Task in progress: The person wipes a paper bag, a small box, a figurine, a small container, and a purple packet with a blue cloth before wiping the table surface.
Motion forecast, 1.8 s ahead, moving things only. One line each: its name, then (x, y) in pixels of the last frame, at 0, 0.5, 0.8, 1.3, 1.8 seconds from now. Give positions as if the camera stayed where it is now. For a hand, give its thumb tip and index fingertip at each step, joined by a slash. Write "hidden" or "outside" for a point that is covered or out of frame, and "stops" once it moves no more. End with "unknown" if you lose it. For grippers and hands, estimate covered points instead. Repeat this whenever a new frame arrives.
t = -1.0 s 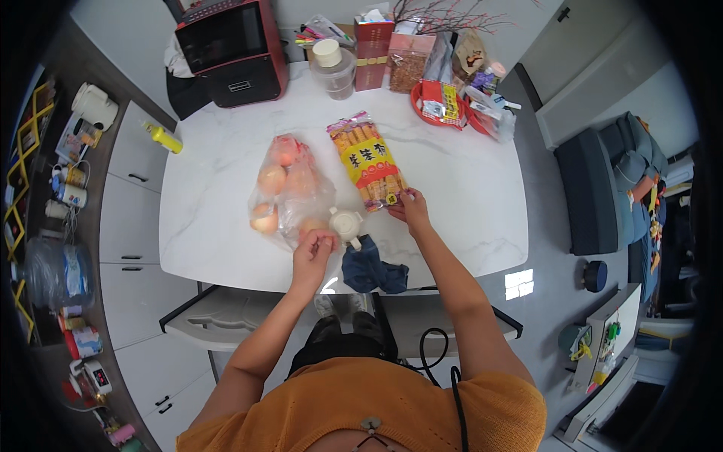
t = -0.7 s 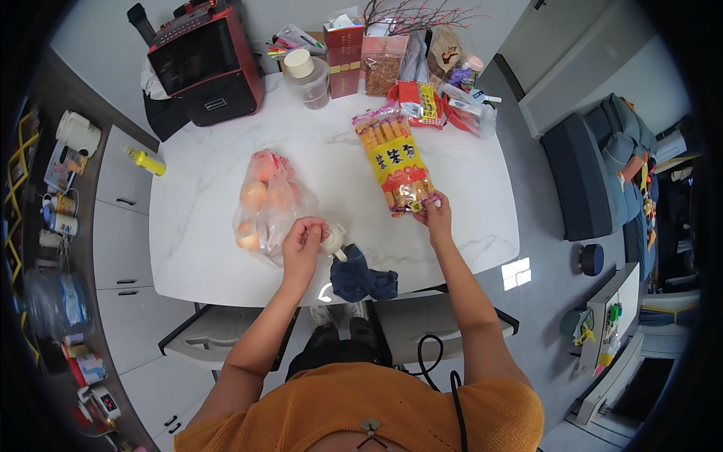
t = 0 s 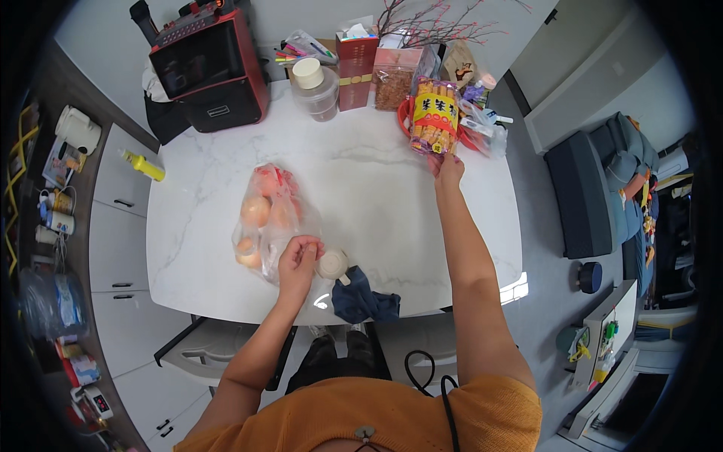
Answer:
left hand: (313, 245)/(318, 241) (327, 233)/(330, 228) (326, 227)/(329, 222) (320, 233)/(325, 231) (315, 238)/(320, 235)
right hand: (448, 151)/(447, 153) (446, 162)/(448, 164) (435, 149)/(437, 150) (424, 142)/(417, 137) (402, 121)/(396, 123)

